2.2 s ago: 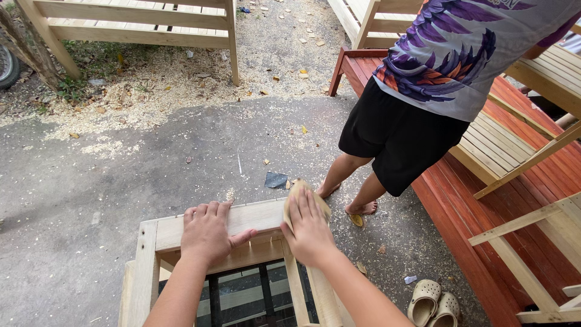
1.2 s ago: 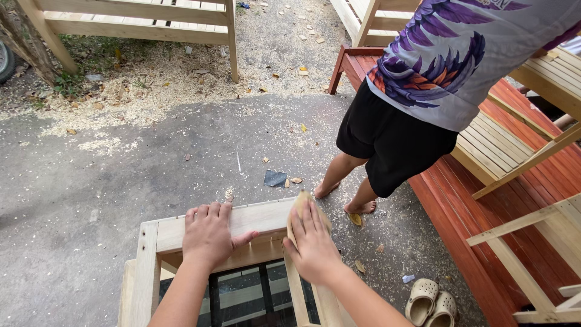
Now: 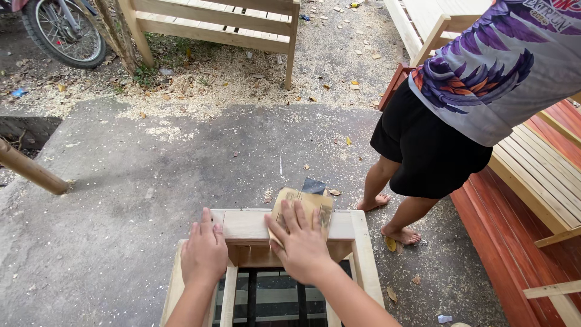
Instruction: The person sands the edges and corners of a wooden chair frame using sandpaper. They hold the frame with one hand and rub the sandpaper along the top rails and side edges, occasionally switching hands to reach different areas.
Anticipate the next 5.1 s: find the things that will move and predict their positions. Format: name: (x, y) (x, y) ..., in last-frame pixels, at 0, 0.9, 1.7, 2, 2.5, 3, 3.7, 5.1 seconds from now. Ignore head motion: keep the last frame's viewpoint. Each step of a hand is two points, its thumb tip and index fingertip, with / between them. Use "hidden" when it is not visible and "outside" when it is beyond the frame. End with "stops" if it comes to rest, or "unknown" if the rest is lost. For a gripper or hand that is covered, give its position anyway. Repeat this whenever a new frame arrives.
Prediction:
tan sandpaper sheet: (301, 214) (157, 236) (238, 187) (307, 216) (340, 252) (353, 266) (350, 280) (348, 239)
left hand: (217, 224)/(203, 210) (108, 242)/(103, 226) (187, 203)/(174, 183) (239, 185)/(231, 168) (271, 205)/(257, 181) (300, 244)/(284, 217) (289, 264)/(278, 236) (283, 302)/(264, 270)
right hand: (270, 235)/(264, 207) (133, 275)/(121, 244) (219, 199)/(221, 181) (294, 231)/(305, 203) (308, 278)/(322, 244) (336, 290)/(347, 254) (324, 318)/(333, 281) (324, 242)/(338, 214)

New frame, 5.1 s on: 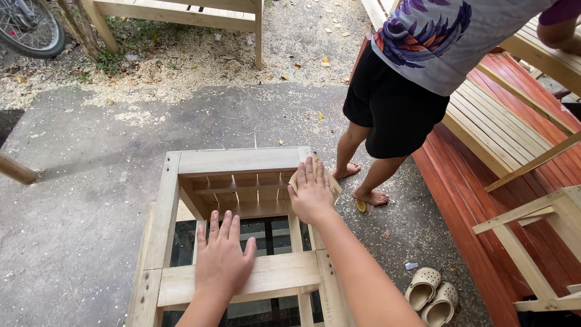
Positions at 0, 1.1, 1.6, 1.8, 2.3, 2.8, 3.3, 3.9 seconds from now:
tan sandpaper sheet: (314, 183) (330, 206) (349, 226) (328, 193) (334, 207) (336, 227) (324, 216) (322, 223)
left hand: (252, 239)/(233, 214) (260, 254)/(243, 233) (262, 249)/(249, 238) (256, 247)/(245, 239) (249, 247)/(239, 242) (240, 247)/(232, 246) (234, 248)/(226, 244) (227, 249)/(220, 246)
right hand: (292, 186)/(305, 161) (310, 227)/(313, 200) (349, 241)/(322, 217) (340, 221)/(314, 198) (337, 236)/(308, 211) (322, 249)/(295, 219) (315, 254)/(288, 241) (312, 259)/(285, 245)

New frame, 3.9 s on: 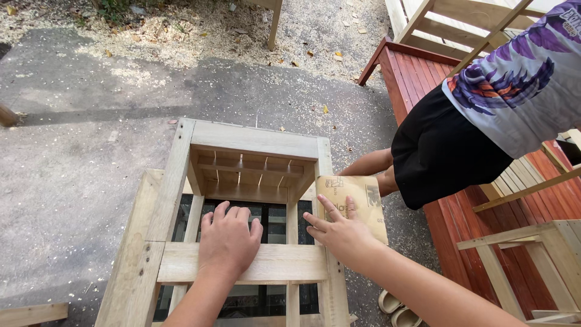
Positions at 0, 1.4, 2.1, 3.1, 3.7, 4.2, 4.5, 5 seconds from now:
tan sandpaper sheet: (350, 209) (353, 211) (331, 208) (331, 201) (307, 191) (300, 207) (294, 206) (296, 203)
left hand: (255, 221)/(244, 217) (245, 222)/(235, 217) (244, 220)/(236, 213) (278, 180)/(279, 185) (294, 163)/(293, 171) (288, 168)/(288, 178) (285, 168)/(285, 179) (283, 170)/(282, 179)
right hand: (336, 243)/(308, 226) (344, 236)/(306, 213) (303, 194)/(321, 164) (305, 165)/(319, 163) (299, 155)/(311, 168) (286, 163)/(302, 169) (284, 162)/(298, 167) (281, 164)/(299, 160)

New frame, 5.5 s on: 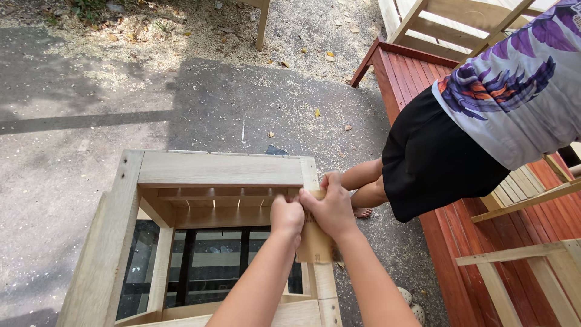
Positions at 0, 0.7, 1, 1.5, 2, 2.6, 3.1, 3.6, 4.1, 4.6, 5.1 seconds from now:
tan sandpaper sheet: (317, 229) (324, 259) (321, 225) (327, 242) (329, 248) (322, 223) (326, 248) (321, 220) (326, 220) (312, 203) (317, 252)
left hand: (300, 195)/(298, 201) (304, 218)/(300, 230) (301, 191)/(298, 203) (303, 207)/(304, 218) (318, 248)/(318, 243) (326, 248)/(317, 237) (326, 269)/(319, 241) (323, 256)/(315, 242) (320, 237)/(315, 230) (311, 221)/(303, 215) (285, 287)/(252, 316)
right hand: (304, 198)/(327, 192) (308, 210)/(326, 202) (306, 194)/(326, 185) (307, 199)/(325, 187) (303, 225)/(322, 180) (302, 216)/(320, 181) (297, 222)/(315, 185) (295, 207)/(316, 163) (297, 172)/(305, 151) (297, 240)/(296, 178) (323, 274)/(312, 231)

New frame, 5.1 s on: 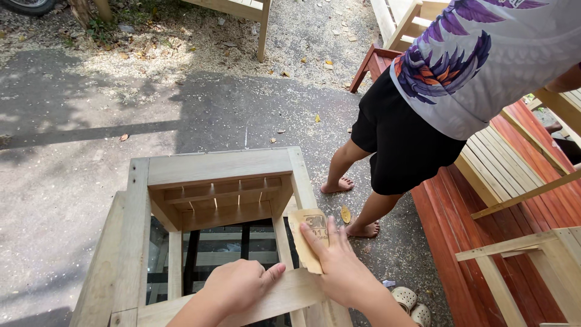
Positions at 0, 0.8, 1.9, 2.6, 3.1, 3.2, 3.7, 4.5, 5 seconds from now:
tan sandpaper sheet: (311, 239) (312, 234) (311, 229) (302, 171) (302, 171) (302, 159) (304, 175) (305, 163) (307, 147)
left hand: (281, 269)/(252, 297) (219, 269)/(205, 278) (137, 208)/(132, 162) (124, 206)/(130, 156) (128, 193)/(121, 155) (125, 192)/(119, 155) (120, 186)/(113, 147) (116, 183)/(109, 146) (117, 183)/(109, 143)
right hand: (317, 259)/(307, 220) (283, 243)/(290, 211) (289, 237)/(308, 201) (288, 179)/(304, 146) (279, 173)/(300, 146) (277, 155)/(300, 132) (282, 177)/(300, 151) (275, 162)/(299, 134) (278, 143)/(301, 121)

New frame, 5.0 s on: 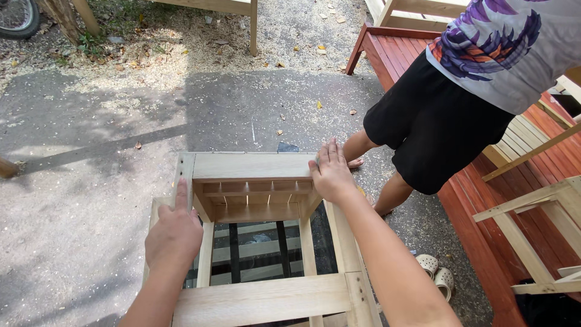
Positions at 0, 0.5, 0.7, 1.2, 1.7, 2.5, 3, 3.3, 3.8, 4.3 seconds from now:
tan sandpaper sheet: (330, 162) (336, 184) (330, 155) (331, 168) (346, 240) (337, 209) (330, 204) (328, 190) (325, 161) (333, 194)
left hand: (192, 212)/(179, 182) (194, 209)/(180, 177) (191, 202)/(177, 172) (189, 202)/(176, 171) (191, 205)/(177, 175) (182, 203)/(169, 172) (185, 201)/(170, 171) (181, 202)/(168, 172) (177, 198)/(164, 168) (176, 196)/(163, 165)
right hand: (306, 162)/(322, 140) (315, 188)/(330, 163) (310, 156)/(325, 135) (309, 169)/(325, 145) (325, 250)/(335, 215) (312, 208)/(327, 176) (308, 213)/(322, 180) (310, 195)/(327, 168) (300, 158)/(317, 136) (311, 210)/(321, 180)

